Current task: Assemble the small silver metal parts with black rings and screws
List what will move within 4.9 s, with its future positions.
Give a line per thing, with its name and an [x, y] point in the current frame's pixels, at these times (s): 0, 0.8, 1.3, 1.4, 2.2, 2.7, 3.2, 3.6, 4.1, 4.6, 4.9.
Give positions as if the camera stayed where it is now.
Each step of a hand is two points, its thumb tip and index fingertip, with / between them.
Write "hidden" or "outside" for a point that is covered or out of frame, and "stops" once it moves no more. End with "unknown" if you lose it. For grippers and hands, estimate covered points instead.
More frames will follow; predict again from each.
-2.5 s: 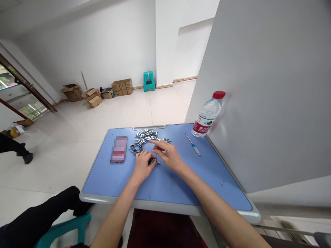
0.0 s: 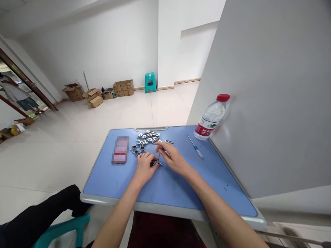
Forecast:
right hand: [161, 150]/[153, 145] [157, 150]/[151, 145] [157, 150]/[151, 146] [159, 150]/[152, 145] [158, 151]/[151, 144] [159, 150]/[157, 144] [156, 154]/[151, 150] [154, 152]/[147, 149] [153, 152]/[146, 148] stops

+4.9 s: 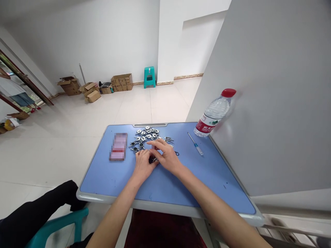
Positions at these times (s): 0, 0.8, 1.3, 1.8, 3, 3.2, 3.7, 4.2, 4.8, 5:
right hand: [153, 148]/[146, 143] [154, 148]/[146, 141] [156, 147]/[148, 140] [157, 148]/[149, 139] [160, 157]/[158, 158] [160, 156]/[158, 159] [162, 157]/[158, 159] [159, 145]/[160, 147] stops

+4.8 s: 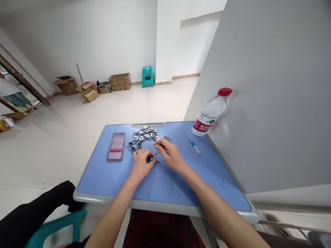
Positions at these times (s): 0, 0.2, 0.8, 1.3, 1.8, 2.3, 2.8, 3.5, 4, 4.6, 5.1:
right hand: [156, 145]/[154, 147] [157, 145]/[155, 148] [158, 146]/[152, 138] [155, 148]/[148, 140] [155, 148]/[150, 140] [157, 154]/[156, 154] [157, 156]/[155, 158] [168, 155]/[167, 159] [165, 156]/[164, 160] [153, 157]/[152, 161] [152, 158]/[152, 160]

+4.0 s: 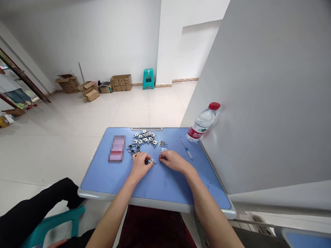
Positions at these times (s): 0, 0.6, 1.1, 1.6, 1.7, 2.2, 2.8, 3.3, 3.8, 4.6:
silver cover plate: [151, 161] hidden hidden hidden hidden [162, 152] [164, 149] stops
right hand: [162, 159]/[161, 163] [151, 160]/[150, 163] [150, 160]/[150, 162] unknown

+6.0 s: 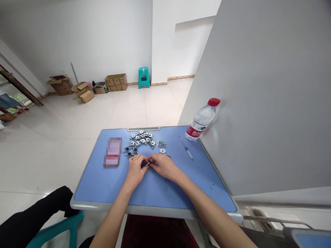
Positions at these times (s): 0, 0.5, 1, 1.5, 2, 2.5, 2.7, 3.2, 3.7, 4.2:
black rubber ring: hidden hidden hidden [149, 158] [149, 159] [150, 157] [150, 157] [170, 157] stops
left hand: [147, 165]/[148, 164] [147, 164]/[148, 162] [146, 162]/[147, 161] [146, 159]/[146, 158] [147, 160]/[150, 159] [147, 161]/[152, 158] [144, 160]/[148, 157] [138, 155]/[139, 152] [145, 159]/[147, 156] [138, 156]/[133, 147]
right hand: [153, 164]/[150, 164] [152, 161]/[149, 162] [152, 160]/[149, 161] [149, 158]/[147, 158] [149, 157]/[151, 161] [151, 158]/[152, 161] [152, 158]/[152, 160] [174, 158]/[176, 161] [156, 153]/[157, 159] [168, 146]/[168, 151]

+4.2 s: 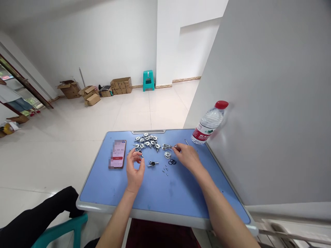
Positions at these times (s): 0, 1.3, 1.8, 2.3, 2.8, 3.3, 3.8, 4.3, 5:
small thin screwdriver: [172, 147] [171, 147] [170, 148] [169, 148] [168, 148] [167, 149] [168, 149] [167, 151] [158, 157]
silver metal part with black center: [153, 164] [135, 154] [139, 155] stops
silver metal part with cover: hidden [136, 146] [136, 146] [136, 145] [136, 143] [149, 161] [149, 162] [150, 163] [151, 164]
left hand: [142, 159]/[137, 150] [135, 154]/[136, 151] [142, 154]/[140, 152] [134, 146]/[137, 144] [134, 144]/[136, 145] [146, 158]/[148, 161] [140, 151]/[143, 149] [151, 165]/[153, 162] [152, 165]/[153, 164]
right hand: [172, 149]/[173, 154] [172, 147]/[171, 150] [171, 148]/[170, 151] [170, 149]/[169, 152] [170, 148]/[168, 152] [168, 150]/[168, 154] [167, 149]/[167, 154] [167, 144]/[164, 152] [157, 154]/[154, 152]

